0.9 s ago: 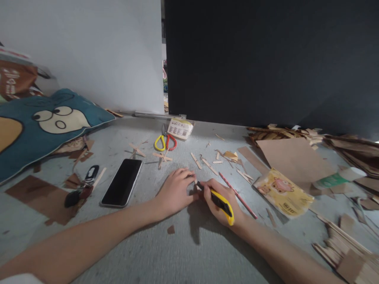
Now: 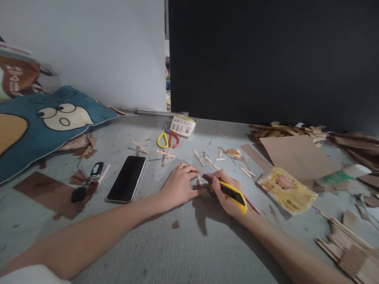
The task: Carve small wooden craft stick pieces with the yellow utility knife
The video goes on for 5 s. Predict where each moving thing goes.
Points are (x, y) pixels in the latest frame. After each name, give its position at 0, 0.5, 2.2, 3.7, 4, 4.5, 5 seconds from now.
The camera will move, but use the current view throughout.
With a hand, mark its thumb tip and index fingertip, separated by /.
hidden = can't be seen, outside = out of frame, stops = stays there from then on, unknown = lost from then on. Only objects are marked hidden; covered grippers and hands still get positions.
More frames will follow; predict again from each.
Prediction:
yellow utility knife: (229, 191) (223, 193) (218, 194) (220, 190) (224, 182) (226, 180) (226, 185)
left hand: (205, 190)/(203, 179) (204, 189)/(202, 180) (208, 216)/(216, 216) (210, 250)/(219, 236) (204, 184)/(205, 171) (198, 186)/(202, 171) (198, 188)/(201, 170)
right hand: (212, 177)/(208, 181) (208, 179)/(206, 186) (204, 182)/(208, 187) (203, 181)/(208, 185) (207, 172)/(210, 181) stops

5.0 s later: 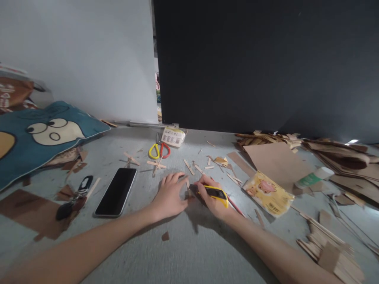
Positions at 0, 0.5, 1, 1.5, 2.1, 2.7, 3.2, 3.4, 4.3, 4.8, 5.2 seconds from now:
yellow utility knife: (214, 193) (212, 201) (215, 206) (212, 207) (210, 208) (217, 195) (215, 195) (215, 196) (212, 194) (212, 192) (209, 192)
small wooden craft stick piece: (188, 185) (185, 186) (183, 183) (184, 181) (185, 180) (187, 180) (185, 178) (185, 177) (183, 176) (182, 175) (182, 173)
left hand: (189, 198)/(192, 179) (187, 200)/(187, 178) (186, 197)/(185, 175) (185, 195)/(185, 174) (186, 194)/(186, 171) (188, 181)/(192, 180) (188, 179)/(190, 179) (187, 176)/(185, 186) (186, 175)/(182, 188) stops
right hand: (197, 182)/(198, 192) (195, 189)/(193, 194) (197, 191)/(194, 192) (196, 194)/(193, 192) (196, 195)/(191, 194) (201, 183)/(197, 185) (200, 189)/(197, 182) (201, 189)/(196, 182) (198, 189)/(193, 182) (197, 187)/(191, 178) (196, 187)/(190, 178)

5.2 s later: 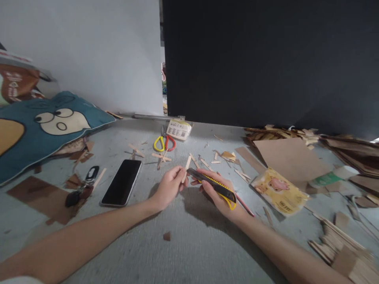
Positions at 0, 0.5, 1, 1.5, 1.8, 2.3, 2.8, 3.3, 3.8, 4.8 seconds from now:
yellow utility knife: (215, 186) (214, 187) (214, 189) (214, 190) (213, 190) (215, 189) (219, 187) (218, 189) (216, 192) (212, 196)
left hand: (189, 167)/(185, 181) (189, 167)/(185, 179) (187, 165)/(182, 181) (189, 166)/(182, 179) (189, 167)/(182, 180) (191, 168)/(182, 180) (190, 168)/(184, 178) (192, 173)/(191, 175) (193, 176)/(190, 174) (189, 178)/(189, 174)

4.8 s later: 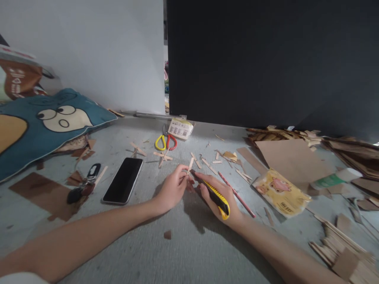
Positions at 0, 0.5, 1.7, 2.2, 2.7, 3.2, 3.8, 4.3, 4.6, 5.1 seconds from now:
yellow utility knife: (214, 196) (213, 201) (215, 203) (216, 203) (217, 206) (219, 202) (225, 195) (225, 193) (225, 196) (209, 215)
left hand: (190, 177)/(190, 173) (193, 176)/(192, 173) (195, 178)/(193, 174) (194, 172)/(191, 176) (194, 173)/(190, 180) (193, 173)/(189, 180) (194, 174)/(190, 182) (191, 175)/(190, 182) (190, 177)/(189, 183) (189, 173)/(189, 176)
right hand: (202, 186)/(194, 176) (202, 189)/(194, 179) (203, 190)/(197, 181) (203, 191)/(197, 181) (199, 195)/(199, 185) (199, 193)/(198, 187) (203, 184)/(204, 186) (204, 180)/(205, 185) (202, 182)/(204, 186) (196, 202)/(197, 194)

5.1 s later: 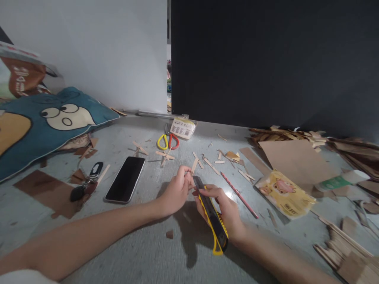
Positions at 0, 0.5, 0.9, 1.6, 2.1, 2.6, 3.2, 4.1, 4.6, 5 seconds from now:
yellow utility knife: (212, 215) (214, 211) (214, 211) (213, 208) (211, 206) (211, 207) (213, 207) (223, 203) (220, 206) (219, 207)
left hand: (192, 173)/(192, 175) (196, 177)/(194, 175) (195, 178)/(195, 176) (196, 178)/(194, 184) (198, 178)/(195, 183) (198, 177)/(195, 184) (197, 179)/(193, 188) (199, 175)/(197, 182) (199, 179)/(198, 177) (197, 180)/(199, 178)
right hand: (198, 202)/(199, 193) (201, 197)/(197, 191) (201, 197)/(198, 191) (200, 194)/(197, 192) (200, 192)/(198, 190) (200, 192)/(198, 190) (198, 192)/(201, 189) (206, 185)/(207, 184) (205, 187)/(201, 188) (204, 188)/(201, 190)

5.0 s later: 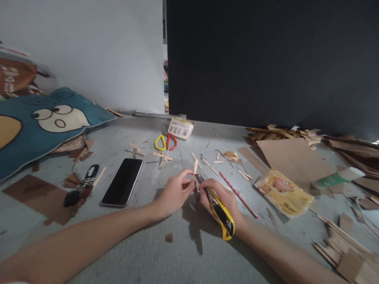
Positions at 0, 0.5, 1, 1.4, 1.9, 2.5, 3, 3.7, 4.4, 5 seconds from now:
left hand: (196, 181)/(197, 179) (196, 184)/(201, 179) (195, 184)/(200, 179) (194, 181)/(197, 182) (199, 180)/(197, 176) (199, 180)/(197, 176) (199, 181)/(199, 176) (199, 178)/(196, 175) (198, 171)/(194, 172) (198, 175)/(193, 178)

